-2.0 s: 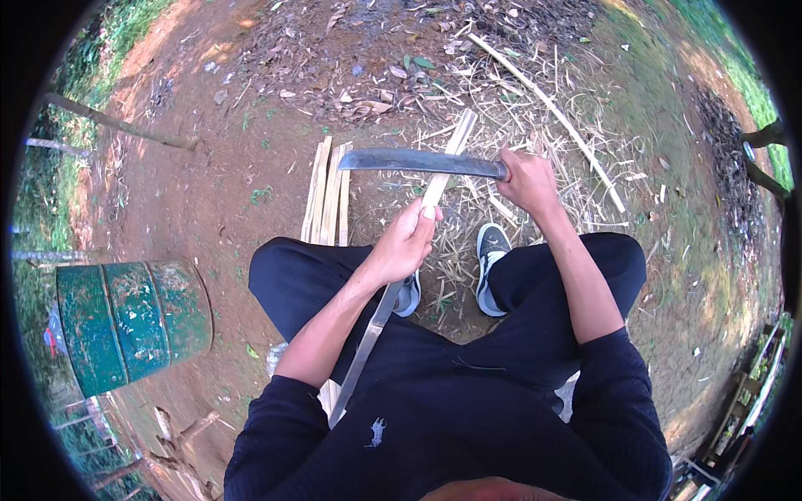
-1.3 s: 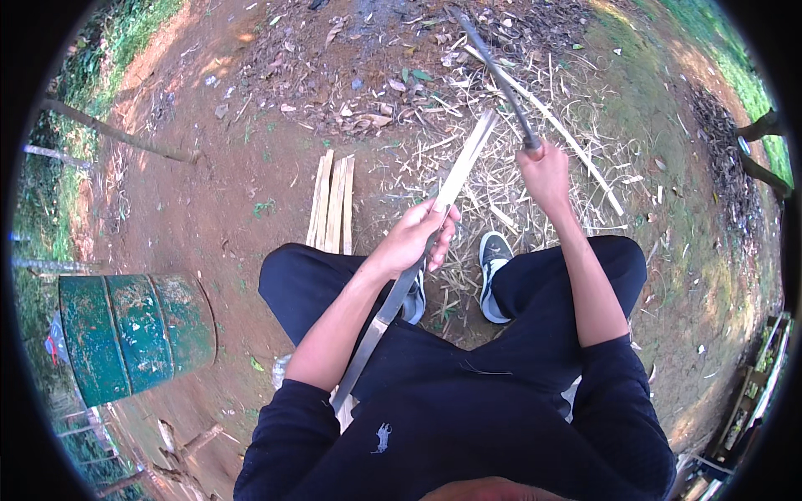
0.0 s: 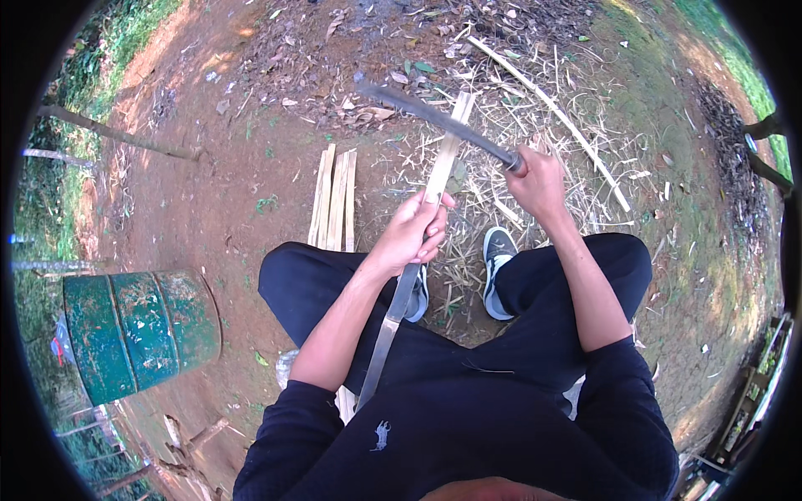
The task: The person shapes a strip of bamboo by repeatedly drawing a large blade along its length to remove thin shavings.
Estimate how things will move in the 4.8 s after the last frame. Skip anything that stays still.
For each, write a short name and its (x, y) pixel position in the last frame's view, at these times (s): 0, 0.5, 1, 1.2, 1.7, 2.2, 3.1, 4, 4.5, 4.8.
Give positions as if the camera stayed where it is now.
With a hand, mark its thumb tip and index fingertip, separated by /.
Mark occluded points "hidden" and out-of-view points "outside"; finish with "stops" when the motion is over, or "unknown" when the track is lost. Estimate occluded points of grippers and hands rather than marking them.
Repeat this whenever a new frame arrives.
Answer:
steel machete: (449, 124) (435, 151) (435, 175) (566, 113) (438, 153) (447, 180) (441, 140) (445, 137) (545, 92) (449, 132)
long bamboo strip with dark skin: (415, 257) (421, 255) (423, 263) (417, 270) (422, 263) (408, 273) (412, 277) (413, 271) stops
left hand: (436, 196)/(453, 206) (440, 205)/(454, 220) (446, 213)/(454, 225) (440, 218)/(447, 231) (444, 206)/(455, 222) (443, 215)/(448, 228) (445, 222)/(446, 232) (439, 214)/(446, 230) (432, 208)/(438, 225) (438, 209)/(446, 226)
right hand: (515, 166)/(520, 166) (513, 180)/(521, 168) (506, 177)/(511, 164) (567, 141)/(566, 147) (521, 164)/(526, 168) (505, 175)/(510, 173) (520, 159)/(524, 159) (519, 159)/(525, 158) (555, 144)/(555, 151) (523, 154)/(527, 155)

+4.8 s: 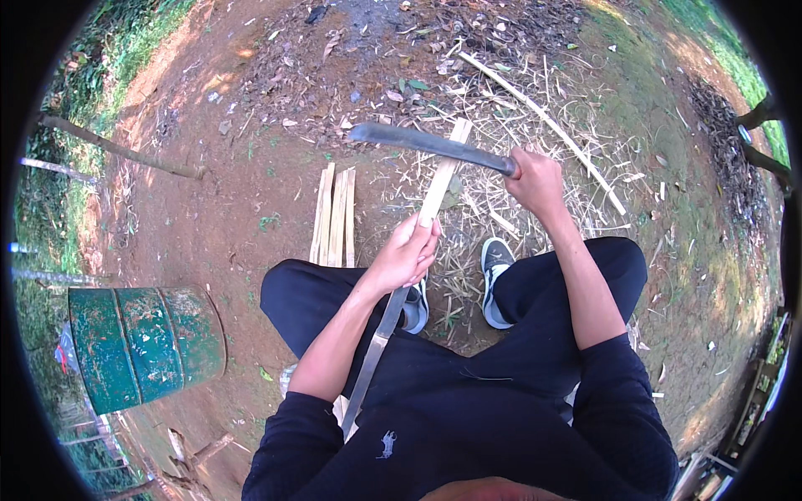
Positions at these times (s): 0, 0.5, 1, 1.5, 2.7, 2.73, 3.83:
steel machete: (439, 147) (556, 110) (433, 157) (551, 116) (542, 112) (541, 111) (484, 98)
long bamboo strip with dark skin: (406, 276) (405, 281) (404, 274) (413, 288) (402, 284) (403, 286) (414, 296)
left hand: (429, 219)/(437, 236) (427, 229)/(434, 242) (424, 218)/(432, 235) (434, 232)/(437, 248) (429, 225)/(435, 240) (431, 232)/(435, 246) (404, 273)/(417, 297)
right hand: (511, 162)/(515, 163) (560, 154)/(562, 164) (508, 172)/(515, 173) (544, 156)/(549, 157) (548, 144)/(552, 144) (567, 142)/(571, 145) (464, 162)/(471, 163)

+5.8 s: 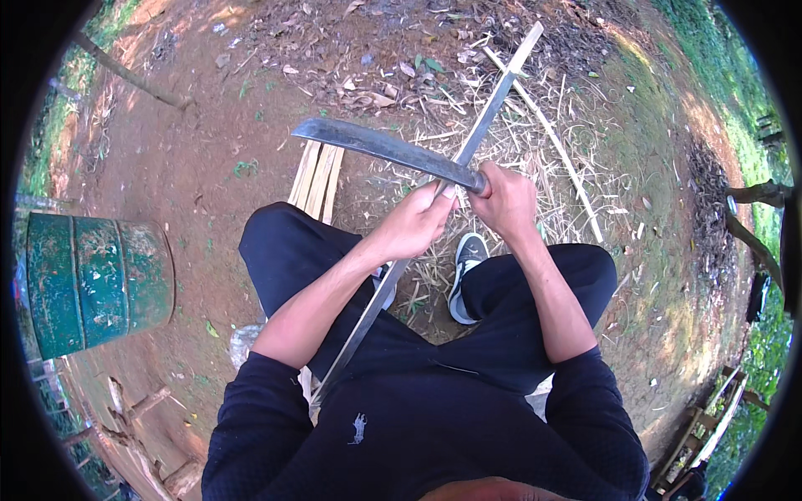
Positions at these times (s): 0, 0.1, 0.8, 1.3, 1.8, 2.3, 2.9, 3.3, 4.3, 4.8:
steel machete: (399, 152) (399, 150) (416, 115) (438, 92) (405, 149) (394, 134) (440, 95) (462, 98) (547, 77) (390, 140)
long bamboo strip with dark skin: (429, 213) (429, 212) (454, 183) (436, 171) (437, 186) (429, 186) (408, 196) (427, 215) (412, 191) (425, 190)
left hand: (453, 187)/(456, 210) (454, 185)/(457, 208) (480, 159)/(473, 175) (455, 147)/(458, 167) (453, 170)/(453, 194) (448, 168)/(449, 192) (440, 146)/(444, 163) (446, 192)/(445, 212) (427, 170)/(432, 191) (434, 168)/(445, 194)
right hand: (473, 182)/(486, 182) (475, 180)/(487, 180) (494, 150)/(506, 153) (516, 140)/(524, 146) (489, 169)/(499, 168) (479, 165)/(491, 168) (504, 134)/(510, 138) (520, 142)/(524, 146) (544, 136)/(545, 147) (474, 169)/(485, 169)

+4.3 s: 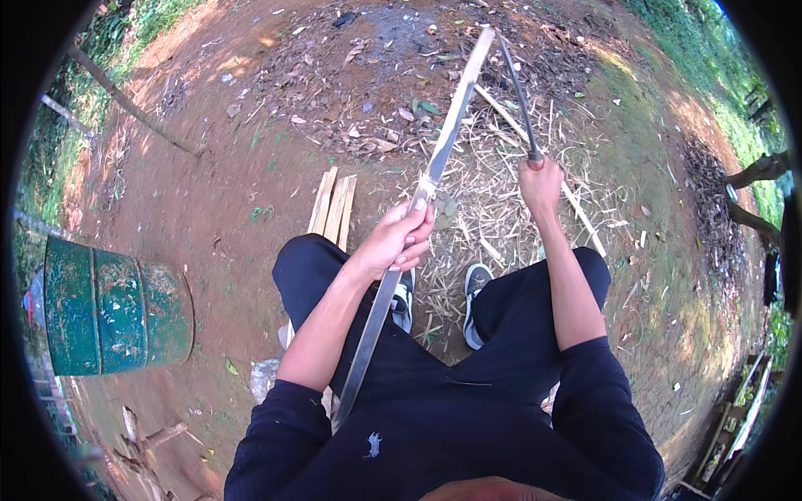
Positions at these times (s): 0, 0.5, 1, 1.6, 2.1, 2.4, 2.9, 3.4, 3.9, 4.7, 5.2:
steel machete: (523, 106) (390, 181) (448, 126) (385, 186) (506, 105) (399, 184) (406, 202) (508, 122) (498, 121) (396, 201) (405, 185)
long bamboo strip with dark skin: (411, 223) (422, 221) (430, 217) (430, 214) (409, 217) (418, 218) (421, 219) (417, 235) (405, 226) (417, 223) (419, 220)
left hand: (422, 203)/(428, 221) (428, 201)/(440, 223) (437, 205)/(445, 226) (435, 208)/(436, 230) (421, 185)/(430, 204) (425, 199)/(435, 220) (426, 209)/(429, 231) (426, 219)/(426, 239) (416, 202)/(429, 217) (421, 208)/(432, 231) (416, 199)/(430, 220)
right hand: (528, 161)/(530, 171) (465, 199)/(475, 198) (490, 174)/(495, 178) (462, 204)/(468, 198) (511, 157)/(509, 166) (473, 196)/(483, 197) (477, 188)/(486, 187) (532, 160)/(536, 164) (493, 184)/(495, 194) (458, 206)/(465, 202) (463, 191)/(471, 194)

